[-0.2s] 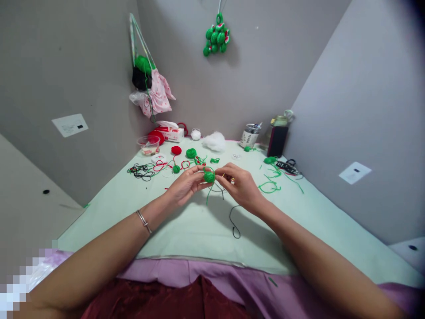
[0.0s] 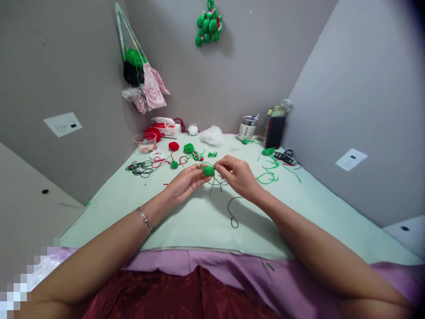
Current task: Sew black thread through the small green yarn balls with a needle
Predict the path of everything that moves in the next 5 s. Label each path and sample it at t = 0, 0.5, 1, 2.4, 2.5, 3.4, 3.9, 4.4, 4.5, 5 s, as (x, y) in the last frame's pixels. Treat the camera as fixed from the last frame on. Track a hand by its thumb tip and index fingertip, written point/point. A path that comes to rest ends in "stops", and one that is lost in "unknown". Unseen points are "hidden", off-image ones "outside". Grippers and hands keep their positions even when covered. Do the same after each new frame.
sewing needle: (214, 167) (221, 162) (212, 167) (211, 171) (212, 169) (213, 175) hidden hidden hidden hidden
left hand: (206, 171)/(207, 168) (208, 170)/(211, 172) (202, 166)/(202, 168) (193, 156)/(193, 159) (197, 159)/(199, 161) (209, 175)/(208, 169) (212, 182)/(211, 173) stops
right hand: (216, 167)/(214, 174) (224, 163)/(222, 165) (216, 173)/(215, 176) (213, 172)/(212, 175) (213, 172)/(212, 175) (211, 174)/(213, 178) (212, 175)/(210, 173) (212, 177)/(211, 175) (211, 179)/(211, 177) (213, 179)/(212, 181)

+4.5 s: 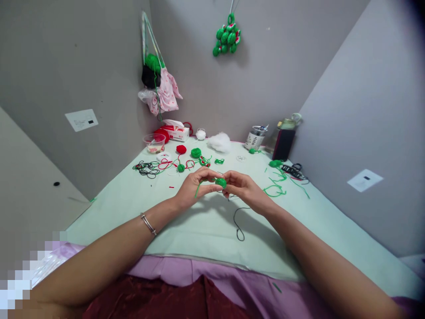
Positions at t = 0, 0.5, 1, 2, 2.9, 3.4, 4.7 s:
sewing needle: hidden hidden hidden hidden hidden (243, 170) (224, 179)
long black thread: (238, 222) (237, 221) (236, 220) (236, 222) (237, 217) (237, 213) (216, 210)
left hand: (224, 188)/(224, 180) (223, 188)/(222, 179) (223, 188)/(222, 177) (226, 190)/(222, 181) (223, 186)/(222, 187) (224, 184)/(222, 186) (219, 179)/(225, 184)
right hand: (222, 187)/(221, 185) (224, 187)/(221, 188) (225, 187)/(219, 186) (222, 189)/(219, 190) (224, 182)/(219, 178) (252, 157)/(252, 161) (225, 179)/(217, 186)

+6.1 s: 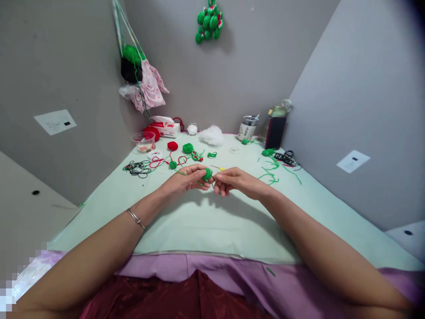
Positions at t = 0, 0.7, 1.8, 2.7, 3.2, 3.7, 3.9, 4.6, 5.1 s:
small green yarn ball: (207, 175) (212, 179) (159, 150) (199, 160) (202, 164) (204, 164) (204, 165) (207, 168) (207, 172)
sewing needle: (214, 176) (220, 169) (304, 147) (207, 169) (208, 172) (210, 171) (210, 171) (211, 173) (215, 166)
long black thread: (217, 187) (224, 186) (234, 151) (217, 185) (217, 188) (218, 186) (218, 187) (219, 189) (221, 185)
left hand: (208, 172)/(212, 174) (212, 183)/(213, 174) (162, 154)/(158, 147) (202, 167)/(200, 156) (205, 169)/(201, 160) (207, 169)/(203, 163) (207, 169)/(203, 163) (210, 172)/(206, 168) (209, 176)/(212, 170)
right hand: (215, 176)/(213, 186) (221, 166)/(224, 176) (317, 132)/(317, 139) (212, 172)/(208, 174) (211, 175)/(208, 180) (211, 175)/(208, 176) (212, 175)/(207, 175) (208, 173)/(214, 173) (219, 167)/(218, 171)

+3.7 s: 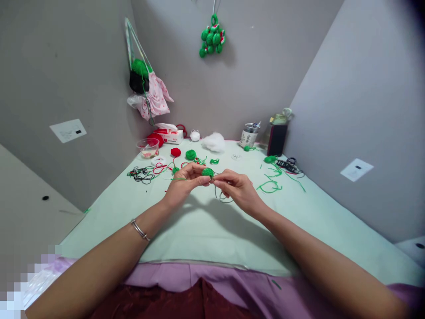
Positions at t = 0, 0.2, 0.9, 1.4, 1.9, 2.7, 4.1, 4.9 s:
small green yarn ball: (208, 173) (208, 173) (210, 176) (210, 180) (176, 167) (211, 181) (210, 181) (205, 176)
sewing needle: (213, 179) (213, 179) (214, 181) (218, 174) (325, 144) (217, 179) stops
long black thread: (221, 195) (222, 195) (222, 197) (224, 194) (254, 156) (220, 192) (220, 194) (222, 196)
left hand: (211, 178)/(207, 171) (210, 178)/(206, 171) (214, 181)/(209, 176) (212, 185)/(215, 179) (178, 172)/(181, 167) (214, 186)/(212, 180) (216, 186)/(214, 181) (208, 180)/(206, 174)
right hand: (215, 183)/(212, 185) (215, 183)/(211, 184) (212, 181)/(217, 181) (222, 176)/(222, 179) (307, 146)/(304, 155) (219, 181)/(218, 184) stops

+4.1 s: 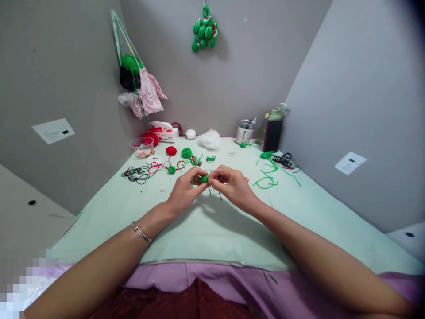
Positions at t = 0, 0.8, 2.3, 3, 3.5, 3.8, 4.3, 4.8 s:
small green yarn ball: (205, 178) (200, 173) (202, 173) (203, 174) (205, 177) (204, 178) (193, 173) (188, 169)
sewing needle: (209, 178) (211, 178) (211, 177) (208, 178) (209, 181) (209, 177) (274, 143) (336, 134)
long black thread: (214, 191) (217, 193) (210, 194) (210, 194) (210, 193) (210, 194) (219, 166) (257, 170)
left hand: (210, 183)/(209, 178) (203, 177)/(201, 171) (201, 173)/(202, 169) (203, 174)/(202, 171) (207, 179)/(204, 173) (210, 182)/(208, 176) (195, 178)/(195, 170) (190, 173)/(191, 167)
right hand: (211, 179)/(211, 183) (213, 181)/(212, 184) (216, 180)/(214, 184) (210, 181)/(211, 185) (209, 179)/(212, 179) (210, 182)/(211, 184) (284, 129)/(285, 131) (309, 132)/(297, 147)

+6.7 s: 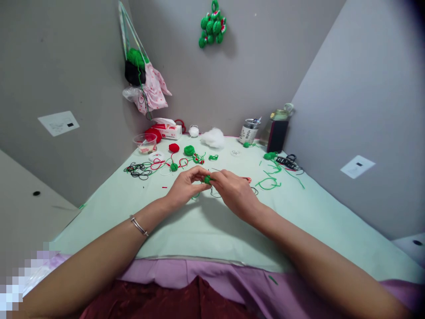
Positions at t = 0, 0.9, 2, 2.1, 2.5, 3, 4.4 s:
small green yarn ball: (207, 180) (189, 164) (210, 179) (209, 179) (202, 167) (203, 169) (207, 173)
sewing needle: hidden (320, 137) (217, 175) (214, 179) (222, 177) (213, 175) (213, 180)
long black thread: (214, 192) (253, 172) (214, 188) (213, 189) (219, 185) (217, 187) (218, 191)
left hand: (213, 186)/(212, 178) (194, 168)/(189, 161) (213, 185)/(212, 174) (214, 184)/(213, 177) (205, 172)/(202, 163) (207, 174)/(202, 166) (212, 180)/(206, 170)
right hand: (215, 182)/(212, 184) (329, 130)/(338, 124) (218, 175)/(219, 182) (215, 181)/(216, 187) (229, 170)/(221, 155) (217, 178)/(214, 181) (214, 179)/(218, 179)

